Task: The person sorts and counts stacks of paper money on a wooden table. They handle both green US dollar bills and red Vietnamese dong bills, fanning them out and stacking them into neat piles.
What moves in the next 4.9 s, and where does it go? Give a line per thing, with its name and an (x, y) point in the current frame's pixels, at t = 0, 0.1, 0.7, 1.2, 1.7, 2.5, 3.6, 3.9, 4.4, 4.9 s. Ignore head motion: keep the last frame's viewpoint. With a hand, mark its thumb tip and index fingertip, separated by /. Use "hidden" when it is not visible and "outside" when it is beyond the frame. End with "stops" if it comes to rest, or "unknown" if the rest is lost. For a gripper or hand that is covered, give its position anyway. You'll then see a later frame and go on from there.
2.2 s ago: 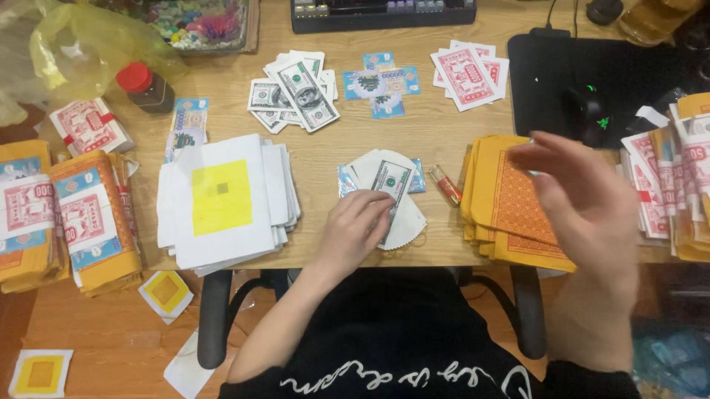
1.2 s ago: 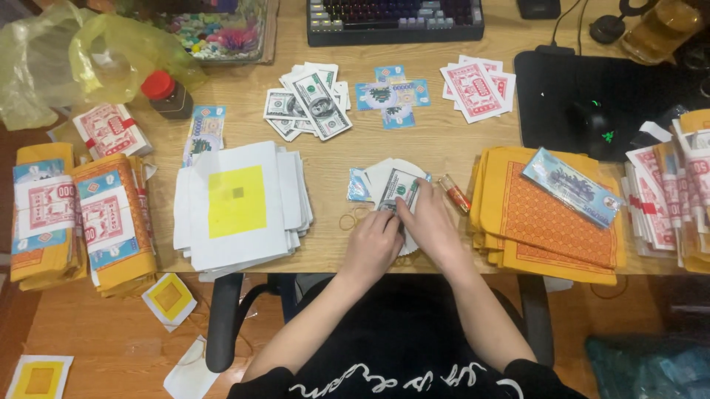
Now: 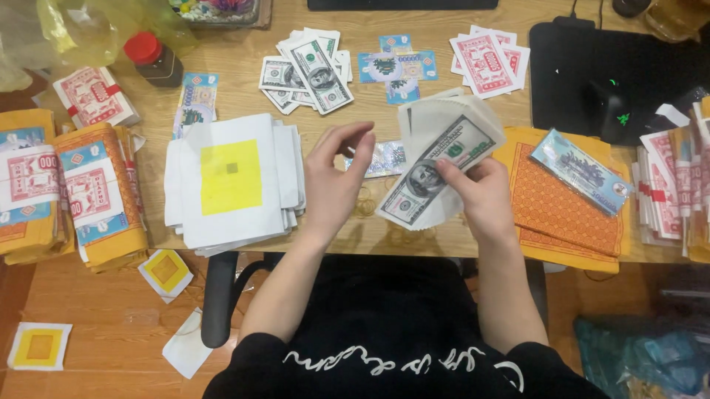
stack of US dollar bills: (440, 166) (442, 168) (441, 179) (442, 181) (442, 177) (422, 198) (317, 162) (399, 193) (433, 198) (433, 200)
small batch of US dollar bills: hidden hidden hidden hidden hidden (427, 171) (304, 80) stops
left hand: (373, 142)/(372, 127) (388, 136)/(385, 119) (403, 145)/(408, 137) (408, 147)/(410, 136) (416, 181)/(419, 160) (411, 210)/(426, 196) (308, 156)/(303, 142) (397, 180)/(388, 170) (413, 180)/(406, 187) (401, 171)/(405, 164)
right hand: (432, 161)/(434, 153) (434, 169)/(435, 157) (431, 180)/(431, 165) (431, 185)/(430, 170) (430, 188)/(431, 169) (422, 177)/(417, 138) (353, 85)/(335, 99) (402, 178)/(401, 167) (427, 189)/(424, 188) (431, 191)/(423, 190)

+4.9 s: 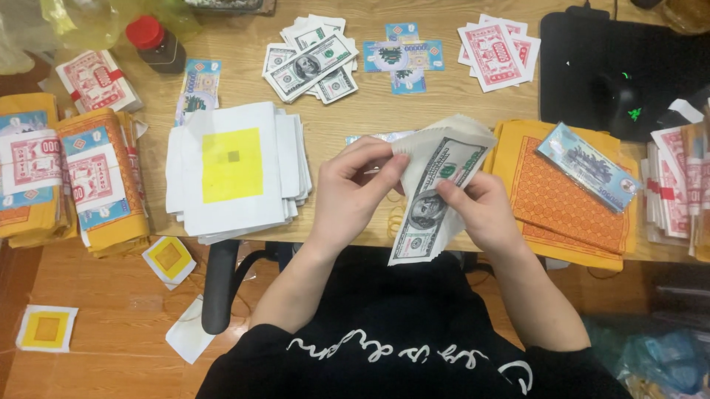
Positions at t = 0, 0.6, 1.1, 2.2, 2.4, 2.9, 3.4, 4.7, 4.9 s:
stack of US dollar bills: (437, 191) (433, 198) (432, 201) (422, 202) (435, 207) (392, 189) (223, 141) (381, 163) (382, 162)
small batch of US dollar bills: hidden hidden hidden (420, 171) (437, 181) (401, 151) (314, 35) (302, 69) (302, 69)
left hand: (406, 160)/(410, 152) (392, 166)/(400, 162) (399, 167)/(404, 154) (414, 204)/(422, 194) (429, 211)/(432, 201) (372, 193)/(372, 182) (206, 145)/(203, 140) (326, 130)/(331, 120) (326, 132)/(324, 119)
right hand: (435, 182)/(427, 180) (433, 191)/(423, 185) (431, 192)/(418, 185) (529, 167)/(446, 157) (472, 180)/(426, 120) (406, 145)/(400, 139) (338, 62)/(352, 61) (378, 162)/(375, 152) (378, 162)/(376, 151)

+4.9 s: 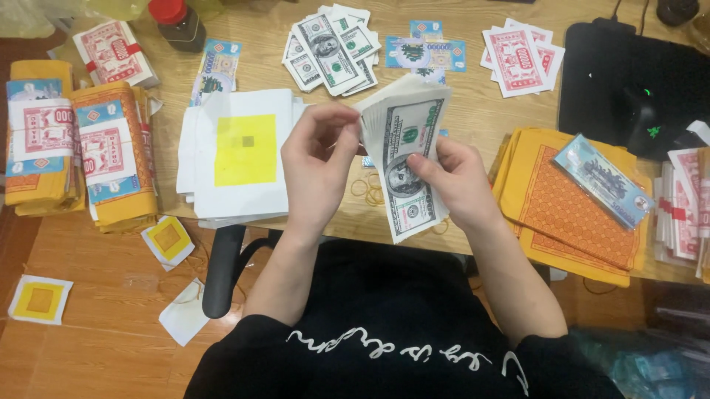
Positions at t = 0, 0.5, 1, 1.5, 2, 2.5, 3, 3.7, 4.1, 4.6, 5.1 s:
stack of US dollar bills: (407, 157) (402, 160) (398, 182) (351, 160) (289, 121) (398, 161) (429, 185) (415, 146) (347, 63) (325, 59) (323, 51)
small batch of US dollar bills: hidden hidden (395, 147) (394, 125) (328, 34) (328, 34) (328, 34) (328, 34) hidden hidden hidden
left hand: (356, 122)/(355, 108) (357, 126)/(348, 101) (393, 191)/(403, 168) (344, 164)/(346, 149) (277, 116)/(280, 116) (391, 143)/(387, 133) (400, 138)/(405, 135) (404, 147)/(410, 133) (339, 68)/(340, 55) (314, 54)/(320, 50) (256, 49)/(255, 46)
right hand: (401, 157)/(399, 146) (398, 160)/(396, 148) (485, 137)/(429, 121) (424, 89)/(416, 78) (374, 5)/(381, 3) (406, 148)/(404, 143) (431, 166)/(430, 167) (419, 151)/(420, 133) (384, 123)/(377, 116) (445, 160)/(433, 150) (570, 190)/(556, 191)

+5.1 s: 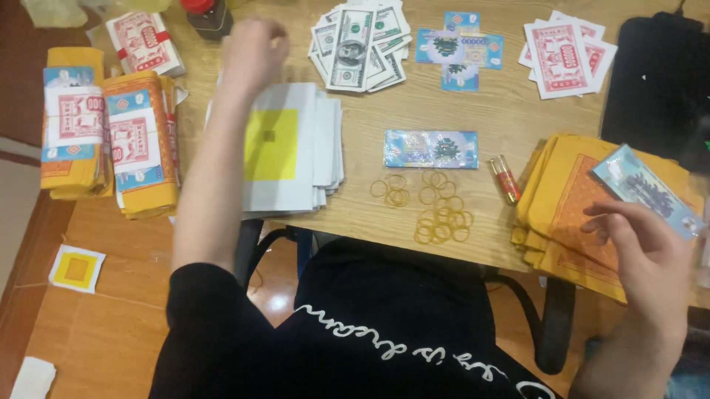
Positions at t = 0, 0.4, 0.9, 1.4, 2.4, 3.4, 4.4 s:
stack of red paper bills: hidden (153, 41) hidden hidden (399, 171) (483, 124) (459, 138)
left hand: (283, 42)/(283, 39) (150, 28)/(151, 39) (163, 12)/(147, 5) outside (363, 157)/(381, 164) (494, 173)/(496, 148) (452, 161)/(461, 148)
right hand: (611, 213)/(594, 211) (611, 222)/(592, 215) (602, 198)/(583, 193) (597, 194)/(577, 188) (485, 201)/(470, 171) (490, 181)/(497, 137) (458, 156)/(475, 131)

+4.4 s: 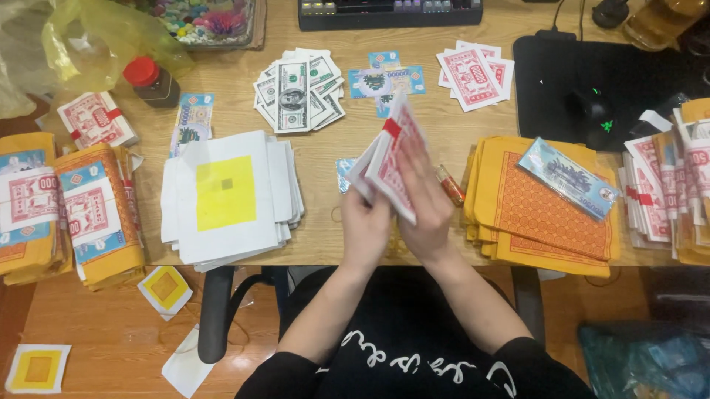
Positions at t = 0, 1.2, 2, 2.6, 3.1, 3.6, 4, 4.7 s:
stack of red paper bills: (388, 158) (345, 167) (355, 204) (364, 212) (369, 216) (362, 222) (361, 220) (362, 231)
small red and gold lighter: (450, 185) (442, 176) (390, 193) (366, 232) (368, 231) (366, 235) (353, 225) (357, 232)
left hand: (389, 179)/(396, 167) (314, 185)/(307, 170) (341, 197)/(377, 187) (344, 184)/(388, 175) (328, 196)/(379, 184) (325, 202)/(373, 193) (331, 194)/(369, 184) (322, 202)/(374, 190)
right hand: (390, 174)/(396, 150) (439, 189)/(442, 179) (394, 194)/(373, 168) (377, 228)/(364, 217) (377, 232)/(368, 219) (362, 235)/(361, 215) (353, 230)/(354, 217) (360, 242)/(359, 234)

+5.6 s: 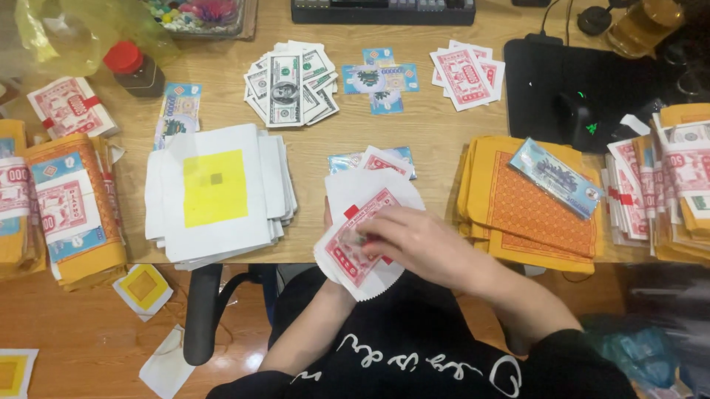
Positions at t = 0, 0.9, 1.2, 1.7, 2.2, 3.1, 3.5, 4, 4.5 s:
stack of red paper bills: (366, 234) (361, 225) (366, 223) (357, 200) (360, 201) (390, 173) (353, 149) (399, 162) (418, 172)
small red and gold lighter: (355, 237) (361, 229) (362, 218) (363, 202) (369, 186) (382, 176) (425, 179) hidden hidden
left hand: (312, 205)/(367, 190) (325, 207)/(367, 190) (326, 185)/(375, 180) (306, 163)/(349, 157) (318, 181)/(357, 174) (366, 193)/(375, 178) (341, 163)/(338, 157) (380, 173)/(372, 166) (352, 159)/(354, 147)
right hand: (361, 252)/(357, 234) (364, 236)/(366, 226) (361, 233)/(362, 215) (375, 219)/(360, 207) (374, 201)/(366, 182) (379, 187)/(384, 169) (420, 190)/(426, 183) (411, 184)/(424, 146) (422, 180)/(432, 150)

